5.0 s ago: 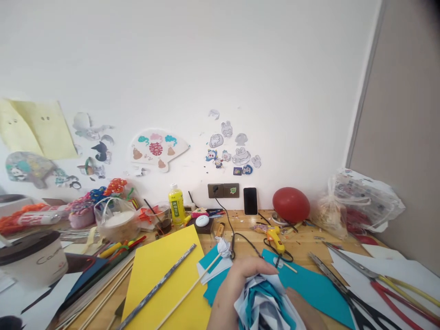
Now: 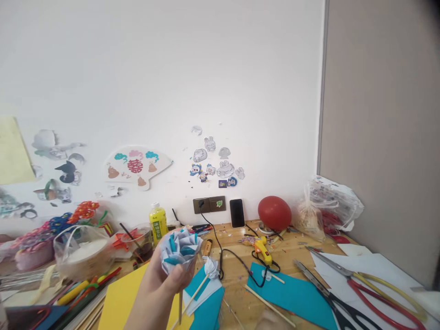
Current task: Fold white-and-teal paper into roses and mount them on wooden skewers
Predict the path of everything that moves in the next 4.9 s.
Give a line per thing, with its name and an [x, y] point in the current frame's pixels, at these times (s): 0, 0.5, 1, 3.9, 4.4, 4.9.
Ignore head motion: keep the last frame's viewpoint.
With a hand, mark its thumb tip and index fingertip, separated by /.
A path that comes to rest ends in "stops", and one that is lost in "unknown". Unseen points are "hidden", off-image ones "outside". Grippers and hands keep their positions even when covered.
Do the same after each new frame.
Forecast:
large white-and-teal paper rose on a skewer: [181, 251] [177, 255] [208, 276] [227, 304] [227, 301] [221, 295]
left hand: [184, 256]/[182, 234] [185, 267]/[180, 233] [208, 315]/[215, 253] [237, 310]/[233, 278] [232, 309]/[234, 272] [233, 296]/[224, 275]

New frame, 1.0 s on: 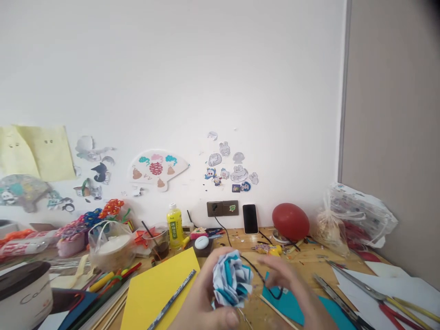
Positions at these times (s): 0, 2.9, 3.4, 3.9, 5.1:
large white-and-teal paper rose on a skewer: [231, 279] [247, 310] [248, 307] [242, 300] [240, 290]
left hand: [235, 317]/[235, 256] [257, 317]/[252, 284] [251, 315]/[253, 278] [252, 303]/[243, 280] [252, 288]/[243, 271]
right hand: [264, 315]/[259, 261] [264, 281]/[270, 291] [266, 285]/[273, 295] [259, 275]/[271, 294] [254, 283]/[259, 295]

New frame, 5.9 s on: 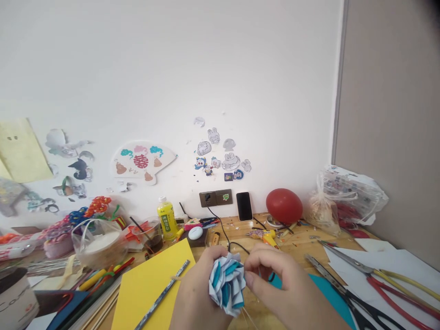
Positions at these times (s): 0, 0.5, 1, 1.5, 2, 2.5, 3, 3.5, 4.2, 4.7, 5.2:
large white-and-teal paper rose on a skewer: [227, 283] [225, 282] [227, 279] [222, 279] [219, 278] [221, 278] [231, 288] [239, 299] [247, 313] [247, 325] [242, 297]
left hand: [230, 278]/[229, 262] [228, 275]/[226, 261] [222, 274]/[226, 257] [227, 271]/[222, 257] [226, 271]/[216, 254] [239, 272]/[225, 258] [246, 288]/[235, 269] [241, 306]/[244, 285] [247, 320]/[253, 303] [253, 308]/[255, 286] unknown
right hand: [245, 275]/[244, 285] [245, 276]/[239, 284] [242, 275]/[241, 284] [239, 271]/[241, 281] [238, 276]/[239, 285] [247, 263]/[242, 264] [255, 264]/[245, 273] [253, 270]/[252, 281] [253, 284]/[257, 290] [250, 297]/[257, 313] [252, 271]/[254, 285]

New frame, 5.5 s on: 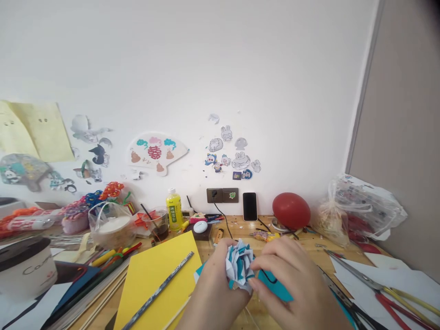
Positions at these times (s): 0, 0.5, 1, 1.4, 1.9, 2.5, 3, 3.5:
large white-and-teal paper rose on a skewer: [240, 266] [242, 265] [242, 269] [239, 270] [241, 275] [245, 276] [203, 237] [199, 237]
left hand: [242, 282]/[242, 254] [238, 283]/[241, 255] [256, 283]/[245, 259] [252, 290]/[241, 261] [265, 285]/[249, 263] [271, 299]/[249, 262] [222, 244]/[218, 252] [213, 246]/[194, 208]
right hand: [259, 272]/[256, 275] [248, 276]/[251, 287] [256, 267]/[264, 269] [250, 274]/[261, 269] [258, 269]/[263, 267] [263, 268]/[260, 253] [225, 302]/[224, 281] [226, 282]/[222, 291]

